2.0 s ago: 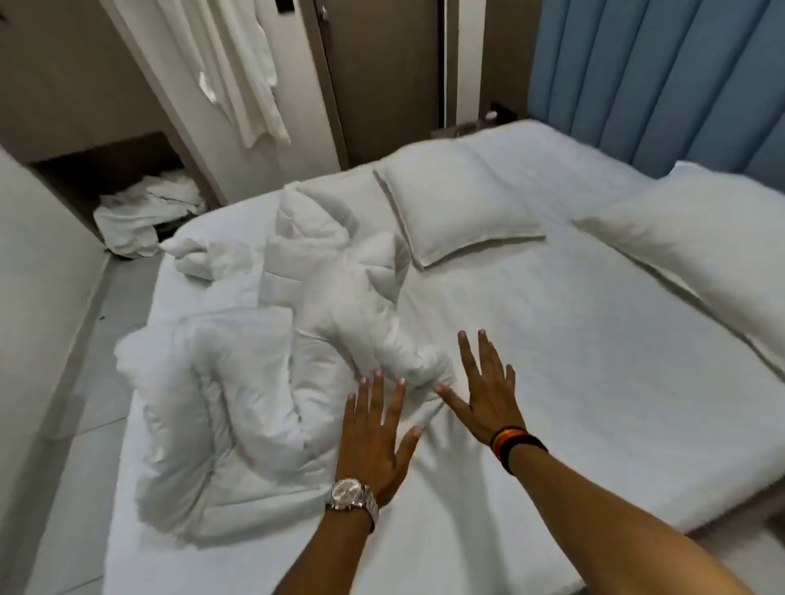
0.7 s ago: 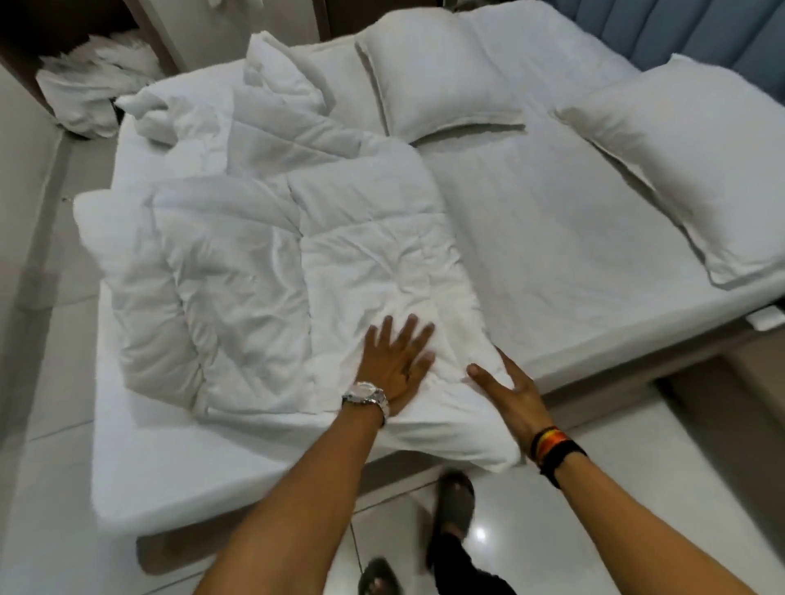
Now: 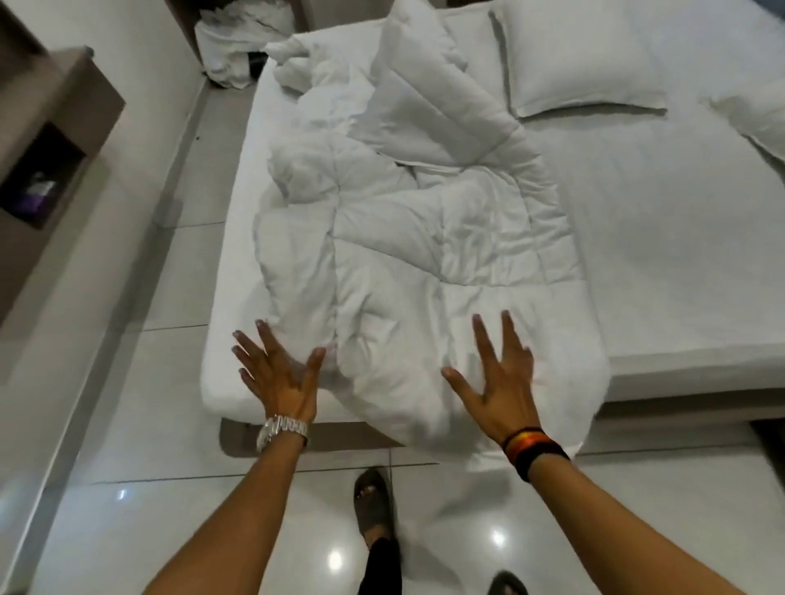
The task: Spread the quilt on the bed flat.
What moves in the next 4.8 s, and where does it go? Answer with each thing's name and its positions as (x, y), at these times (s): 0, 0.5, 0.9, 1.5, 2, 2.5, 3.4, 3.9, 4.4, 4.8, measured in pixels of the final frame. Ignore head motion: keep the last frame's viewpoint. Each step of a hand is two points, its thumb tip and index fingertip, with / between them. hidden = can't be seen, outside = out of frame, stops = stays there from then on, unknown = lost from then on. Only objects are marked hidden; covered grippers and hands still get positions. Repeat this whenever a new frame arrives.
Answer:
white quilt: (423, 239) (376, 234) (361, 251) (370, 256) (380, 230) (320, 218) (354, 154) (312, 137) (324, 78) (331, 62)
left hand: (319, 346)/(256, 324) (315, 302)/(272, 279) (246, 362)/(224, 352) (233, 343)/(225, 342) (330, 267)/(283, 268) (230, 251)/(187, 254) (328, 121)/(309, 132) (246, 74)/(235, 68) outside/(276, 28) (312, 49)/(311, 46)
right hand: (446, 367)/(480, 315) (326, 287)/(342, 248) (301, 336)/(313, 291) (292, 345)/(310, 310) (313, 314)/(334, 291) (264, 302)/(295, 284) (289, 169)/(323, 168) (253, 134)/(286, 138) (296, 28)/(324, 28) (303, 49)/(331, 58)

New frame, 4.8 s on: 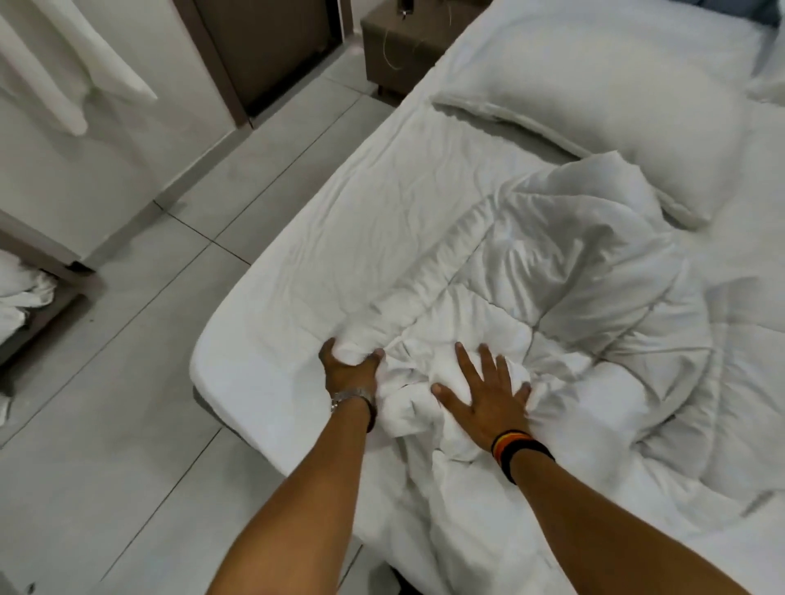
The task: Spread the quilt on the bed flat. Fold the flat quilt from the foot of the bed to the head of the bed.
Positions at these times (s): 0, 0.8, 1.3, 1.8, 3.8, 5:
white quilt: (589, 380) (410, 316) (382, 296) (385, 296) (311, 245) (312, 247)
left hand: (385, 349)/(341, 337) (297, 235)/(260, 207) (308, 193)/(298, 173) (290, 153)/(281, 110) (232, 257)/(271, 258) (322, 172)/(329, 195)
right hand: (439, 384)/(461, 343) (319, 270)/(365, 256) (313, 241)/(354, 233) (298, 230)/(338, 228) (165, 299)/(162, 348) (195, 311)/(194, 334)

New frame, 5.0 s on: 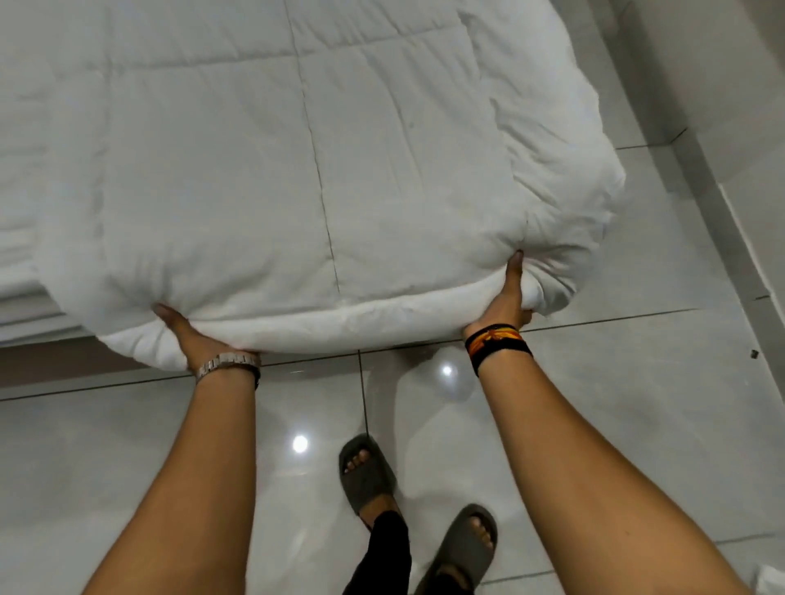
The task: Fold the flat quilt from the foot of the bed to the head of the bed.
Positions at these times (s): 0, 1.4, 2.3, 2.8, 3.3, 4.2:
white quilt: (319, 159) outside outside outside outside outside
left hand: (163, 299)/(201, 308) outside (129, 38)/(76, 93) outside outside outside
right hand: (518, 250)/(527, 303) outside outside/(521, 17) (485, 205)/(579, 234) outside outside

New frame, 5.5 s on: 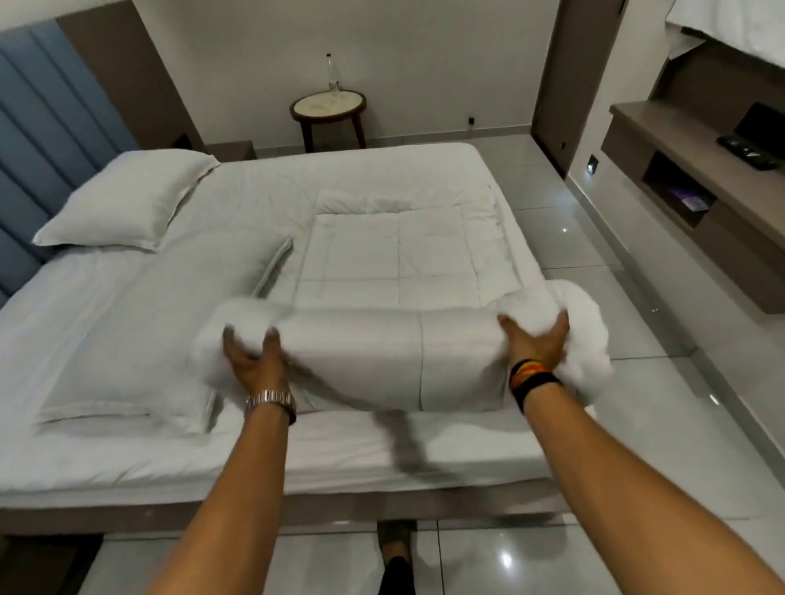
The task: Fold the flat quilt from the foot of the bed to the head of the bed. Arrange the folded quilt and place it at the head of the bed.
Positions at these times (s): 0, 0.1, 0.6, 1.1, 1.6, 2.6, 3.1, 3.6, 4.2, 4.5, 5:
white quilt: (405, 331) (407, 297) (398, 264) (395, 274) (378, 361) (384, 306) (387, 297) (400, 307) (383, 314) (392, 288) (277, 225)
left hand: (277, 333)/(233, 328) (273, 272)/(265, 261) (311, 280)/(280, 324) (324, 304)/(276, 324) (258, 393)/(175, 408) (336, 283)/(315, 272) (343, 276)/(320, 270) (377, 297)/(340, 316) (377, 312)/(335, 341) (362, 280)/(317, 304) (210, 187)/(180, 179)
right hand: (497, 315)/(561, 308) (488, 260)/(544, 242) (457, 271)/(510, 288) (454, 285)/(501, 293) (468, 383)/(544, 396) (408, 284)/(431, 265) (445, 283)/(460, 264) (393, 237)/(394, 230) (389, 260)/(390, 257) (384, 223)/(383, 228) unknown

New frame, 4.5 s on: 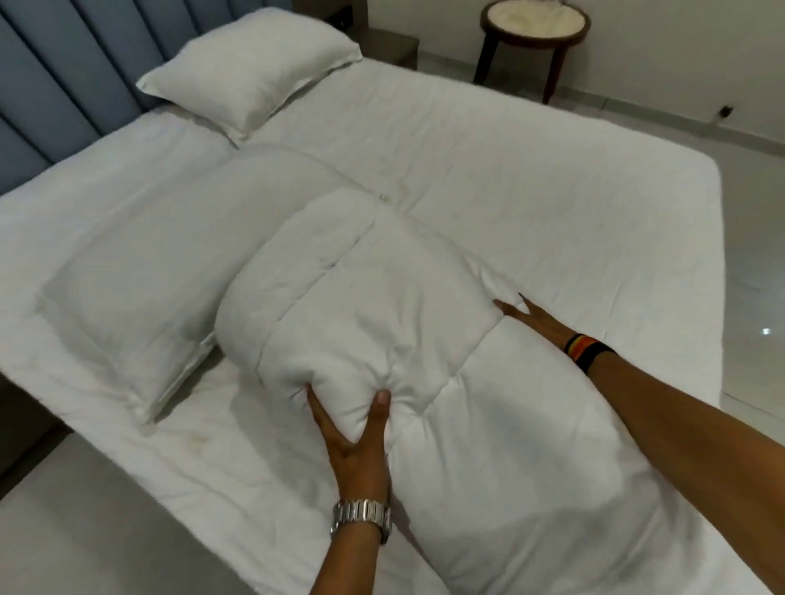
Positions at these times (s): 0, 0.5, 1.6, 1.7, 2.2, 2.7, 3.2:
white quilt: (448, 399) (285, 244) outside (20, 146) (44, 169) (34, 172) (34, 172)
white pillow: (172, 270) (172, 270) (172, 270) (172, 270) (172, 270) (172, 270) (203, 252)
left hand: (393, 393)/(313, 379) (171, 133)/(168, 88) outside outside/(10, 84) (14, 176)/(4, 149) (53, 175)/(79, 164) (110, 167)/(132, 164)

